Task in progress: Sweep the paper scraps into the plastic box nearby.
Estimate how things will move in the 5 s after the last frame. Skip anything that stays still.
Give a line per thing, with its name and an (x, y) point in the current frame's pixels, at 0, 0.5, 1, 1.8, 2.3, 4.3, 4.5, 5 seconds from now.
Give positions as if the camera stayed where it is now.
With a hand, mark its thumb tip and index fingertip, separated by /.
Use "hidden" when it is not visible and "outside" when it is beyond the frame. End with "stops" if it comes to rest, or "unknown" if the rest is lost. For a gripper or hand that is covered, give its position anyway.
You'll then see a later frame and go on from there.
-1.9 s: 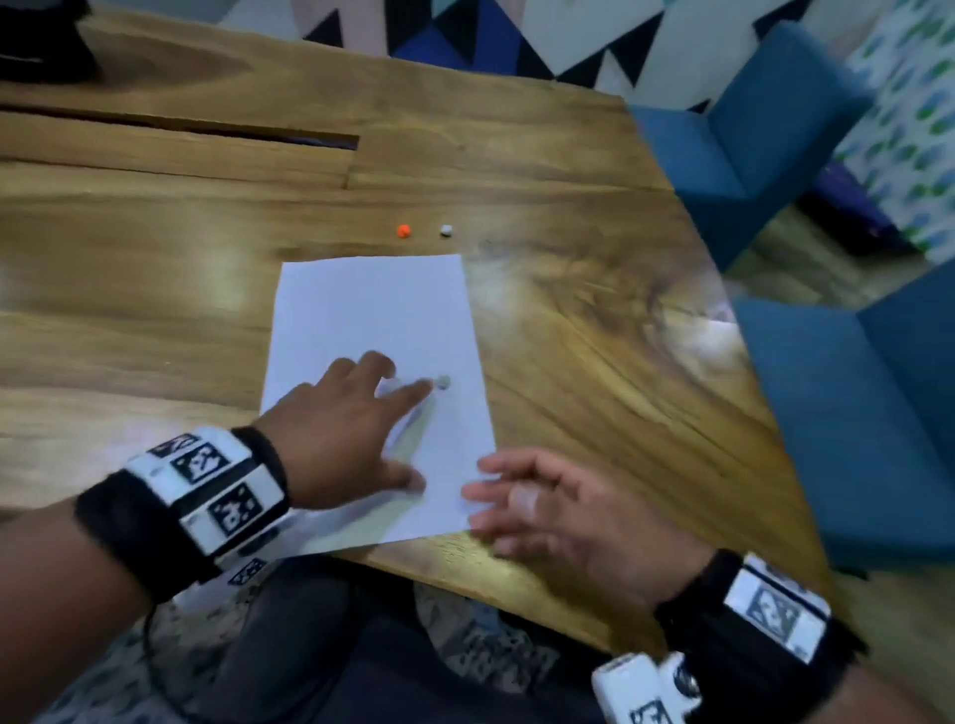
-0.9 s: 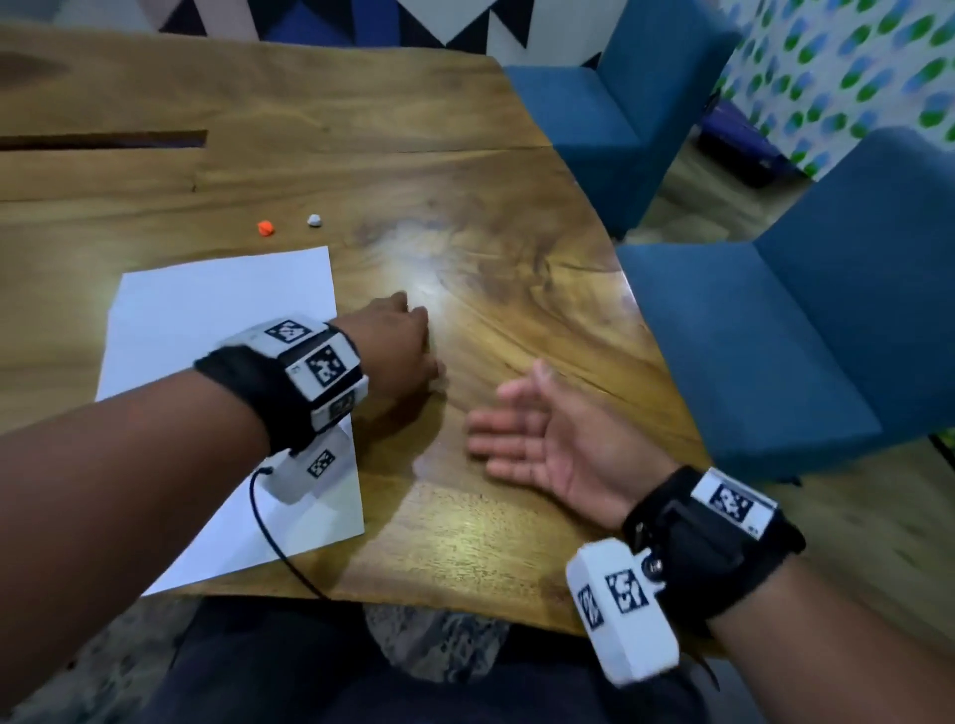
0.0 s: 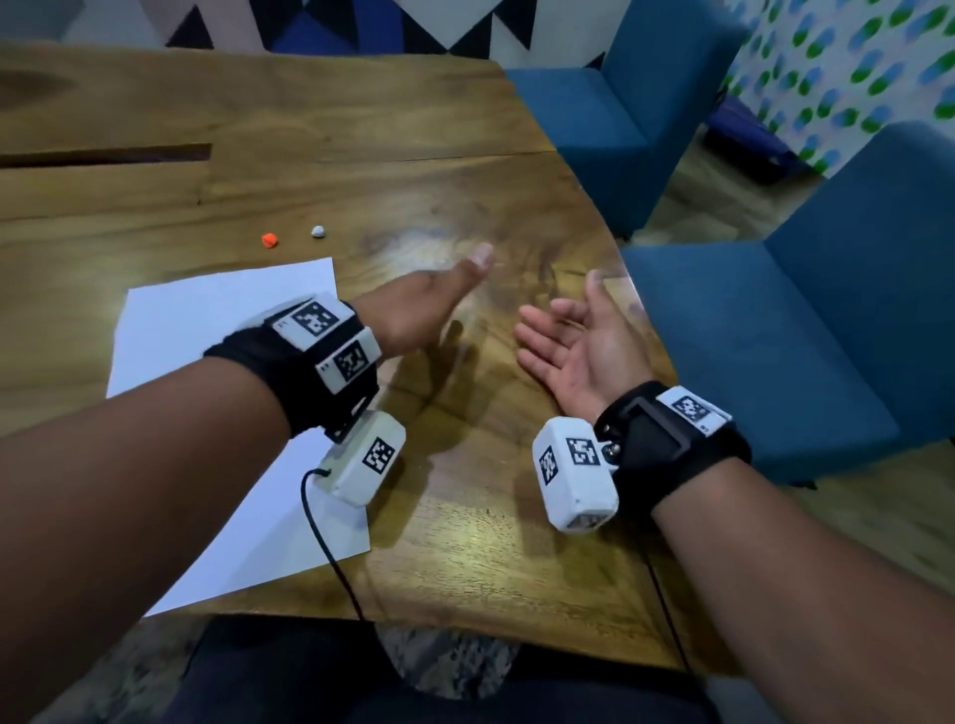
white plastic box lined with a clear bag: hidden hidden hidden hidden hidden (678, 535) (715, 504) (732, 452)
left hand: (492, 240)/(480, 282) (455, 207)/(424, 257) (587, 354)/(554, 378) (549, 382)/(526, 341) (569, 389)/(541, 352) (645, 469)/(605, 334) (619, 471)/(593, 335) (713, 488)/(633, 376)
right hand: (590, 273)/(545, 309) (547, 322)/(492, 351) (693, 297)/(624, 322) (692, 335)/(617, 375) (693, 299)/(644, 339) (707, 552)/(710, 564) (741, 533)/(746, 541) (762, 490)/(783, 504)

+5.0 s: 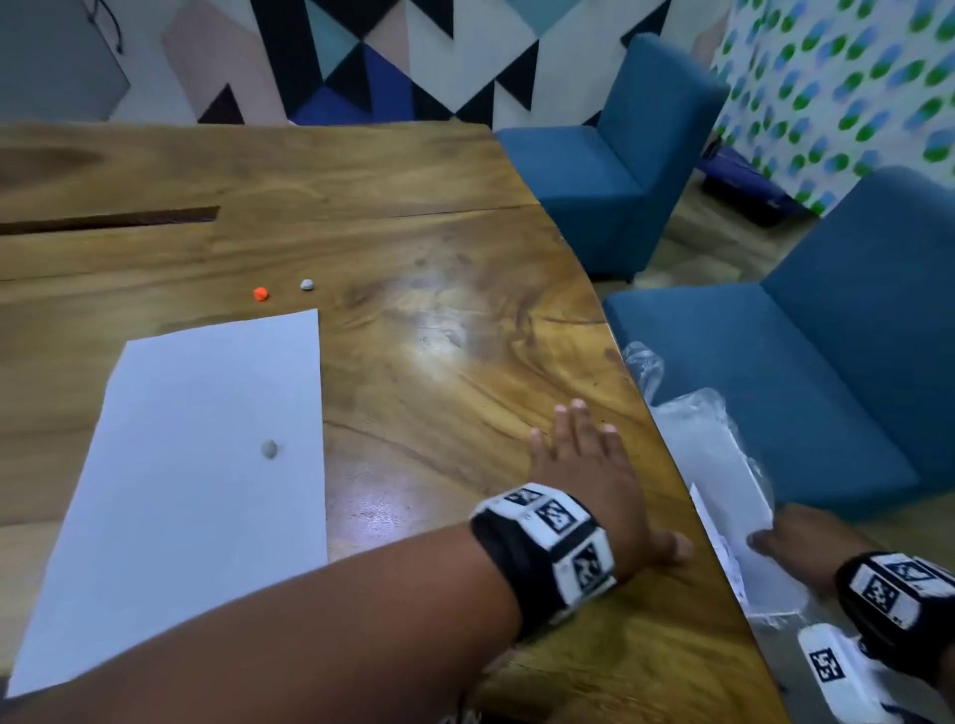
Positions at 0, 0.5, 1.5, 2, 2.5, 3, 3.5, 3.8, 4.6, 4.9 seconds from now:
white plastic box lined with a clear bag: (722, 500) (718, 497) (738, 516) (743, 520) (744, 519) (744, 521) (733, 488) (745, 527) (751, 539) (756, 543)
left hand: (685, 542)/(606, 423) (665, 523)/(593, 411) (680, 503)/(603, 402) (634, 441)/(577, 360) (674, 434)/(613, 357) (693, 482)/(668, 388) (804, 622)/(727, 478) (750, 562)/(658, 441) outside/(694, 559) (720, 572)/(649, 628)
right hand: (755, 542)/(779, 558) (759, 535)/(787, 545) (774, 554)/(795, 563) (781, 561)/(815, 575) (778, 554)/(808, 563) (782, 557)/(809, 569) (770, 559)/(799, 566) (785, 568)/(810, 579) (788, 575)/(811, 582) (801, 581)/(828, 592)

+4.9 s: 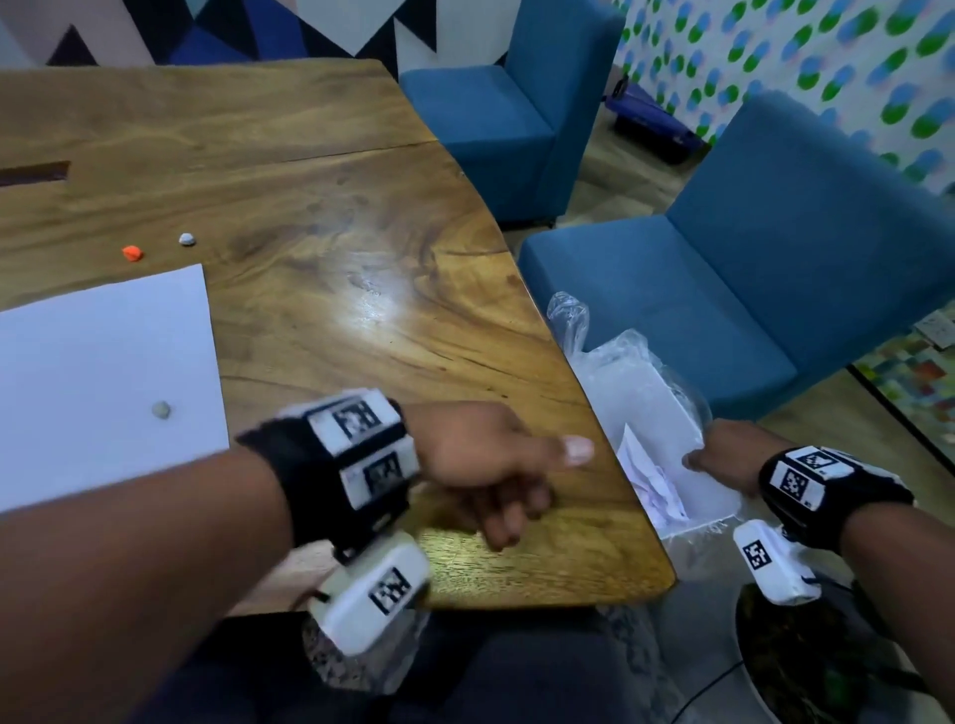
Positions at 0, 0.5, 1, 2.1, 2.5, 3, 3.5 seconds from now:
white plastic box lined with a clear bag: (654, 436) (653, 444) (641, 424) (646, 427) (649, 434) (650, 436) (639, 422)
left hand: (594, 444)/(545, 507) (622, 305)/(596, 361) (618, 435)/(558, 343) (610, 420)/(593, 355) (569, 410)/(498, 326) (493, 406)/(444, 337) (712, 580)/(659, 438)
right hand: (688, 460)/(710, 466) (686, 463)/(710, 474) (674, 444)/(690, 446) (671, 445)/(684, 448) (680, 453)/(694, 455) (686, 459)/(705, 463) (665, 467)/(681, 465)

